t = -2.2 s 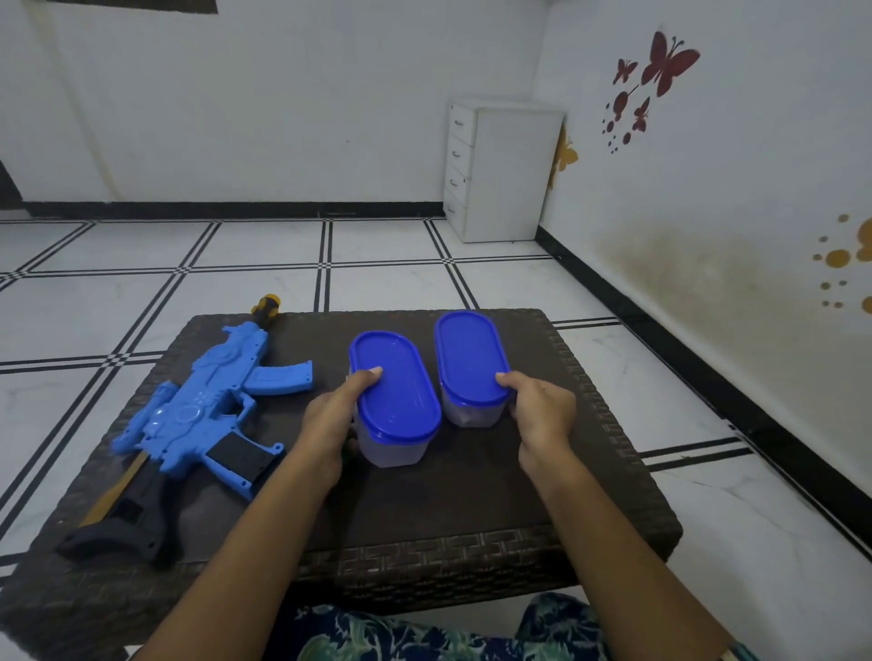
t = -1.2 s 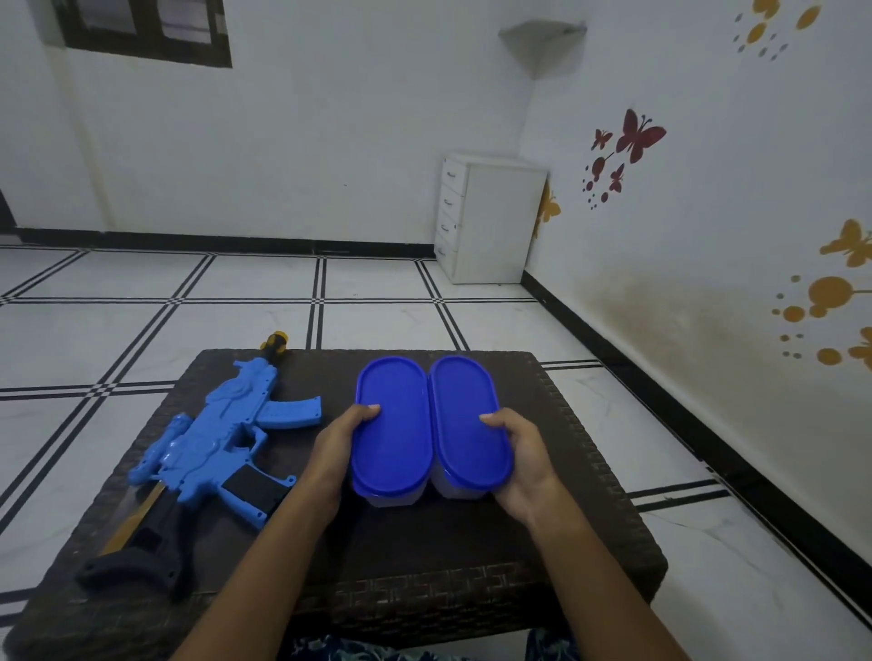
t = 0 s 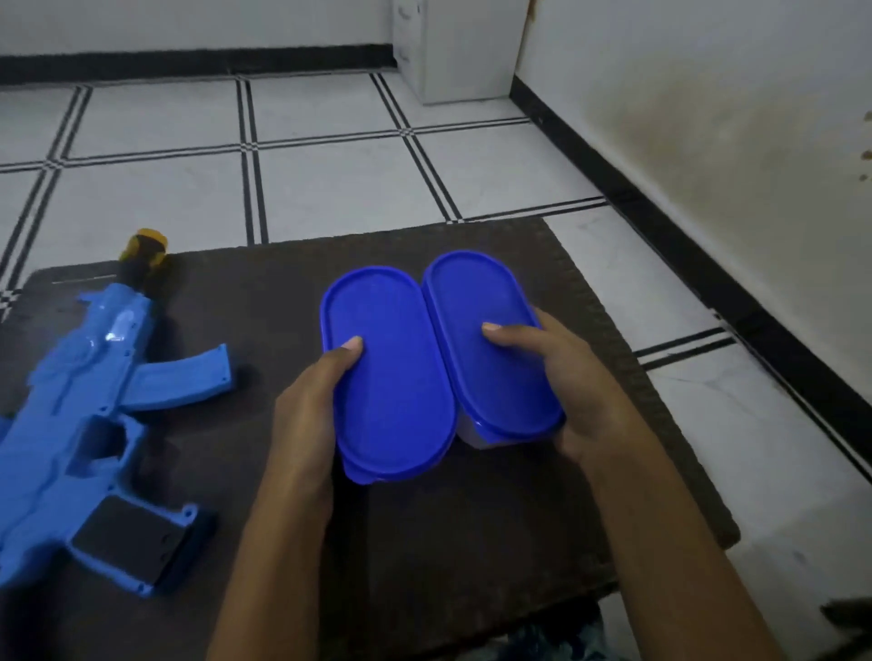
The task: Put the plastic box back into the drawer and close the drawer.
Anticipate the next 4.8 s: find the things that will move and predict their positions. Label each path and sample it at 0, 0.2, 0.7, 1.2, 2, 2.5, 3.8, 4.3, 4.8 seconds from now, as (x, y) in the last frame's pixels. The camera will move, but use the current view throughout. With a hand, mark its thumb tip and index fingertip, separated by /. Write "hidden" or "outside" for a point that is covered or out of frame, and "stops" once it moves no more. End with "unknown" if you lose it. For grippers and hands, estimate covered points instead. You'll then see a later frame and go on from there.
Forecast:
oval plastic box with blue lid: (387, 375) (368, 299) outside hidden hidden hidden hidden outside outside
oval plastic box with blue lid: (490, 348) (477, 286) outside hidden hidden hidden hidden outside outside
left hand: (365, 345)/(375, 349) (344, 267)/(357, 280) outside unknown
right hand: (487, 329)/(486, 307) (471, 274)/(477, 253) outside unknown

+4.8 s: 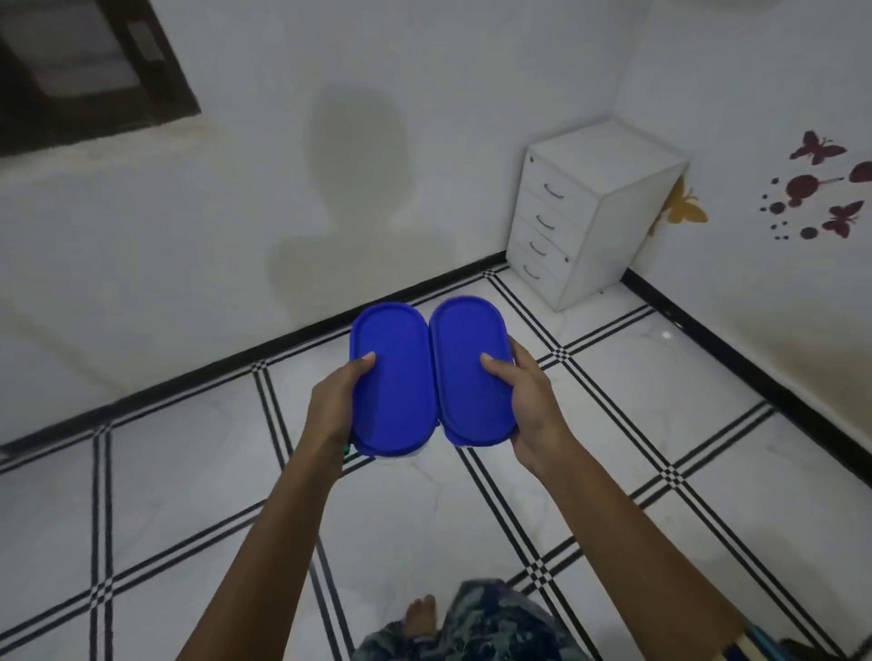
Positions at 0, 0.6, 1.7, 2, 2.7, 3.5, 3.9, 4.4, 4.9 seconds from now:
oval plastic box with blue lid: (394, 379) (437, 151) (494, 89) (510, 113) (519, 144) (518, 150) (517, 148) (521, 139) (527, 155)
oval plastic box with blue lid: (473, 371) (485, 186) (522, 116) (532, 141) (537, 175) (539, 196) (535, 197) (540, 167) (548, 186)
white cabinet top drawer: (557, 191) (557, 191) (557, 191) (557, 191) (557, 191) (557, 191) (546, 178) (533, 139) (533, 139)
small green-handled screwdriver: (347, 448) (402, 198) (467, 113) (479, 130) (499, 160) hidden hidden (498, 152) (506, 163)
left hand: (375, 353)/(378, 364) (429, 152)/(431, 167) (493, 103)/(494, 108) (505, 126)/(507, 130) (514, 153)/(517, 156) (514, 160)/(516, 160) (513, 158)/(516, 158) (518, 148)/(520, 151) (531, 162)/(527, 168)
right hand: (482, 357)/(485, 334) (489, 174)/(499, 174) (530, 102)/(525, 115) (539, 130)/(534, 141) (540, 163)/(548, 174) (537, 185)/(550, 192) (532, 186)/(537, 197) (545, 159)/(540, 166) (553, 179)/(550, 188)

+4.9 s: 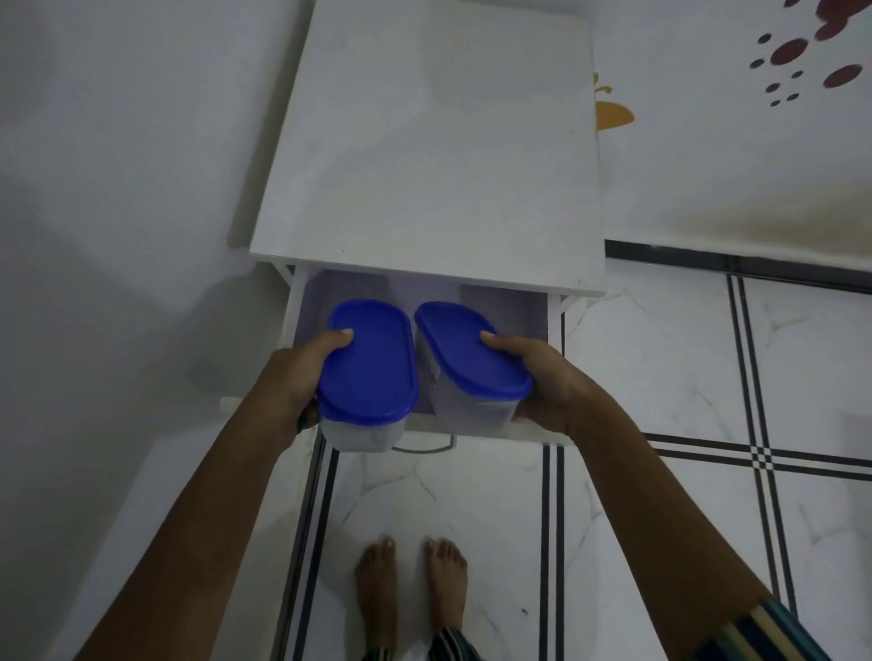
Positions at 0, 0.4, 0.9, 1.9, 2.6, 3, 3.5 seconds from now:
oval plastic box with blue lid: (367, 369) (395, 342) (416, 343) (410, 333) (410, 333) (410, 333) hidden
oval plastic box with blue lid: (473, 360) (489, 350) (489, 351) (484, 342) (478, 321) (478, 321) hidden
white cabinet top drawer: (416, 402) (416, 402) (416, 402) (416, 402) (400, 375) (408, 316) (421, 280)
small green-handled screwdriver: (302, 421) (334, 390) (336, 363) (339, 324) (336, 297) hidden hidden
left hand: (356, 330)/(354, 345) (384, 311)/(386, 324) (403, 314)/(401, 332) (353, 363)/(345, 356) (399, 356)/(378, 304) (413, 326)/(403, 253) (408, 281)/(402, 244)
right hand: (478, 340)/(468, 348) (505, 326)/(497, 334) (521, 331)/(508, 345) (499, 353)/(508, 351) (441, 349)/(483, 306) (412, 337)/(456, 252) (450, 290)/(454, 247)

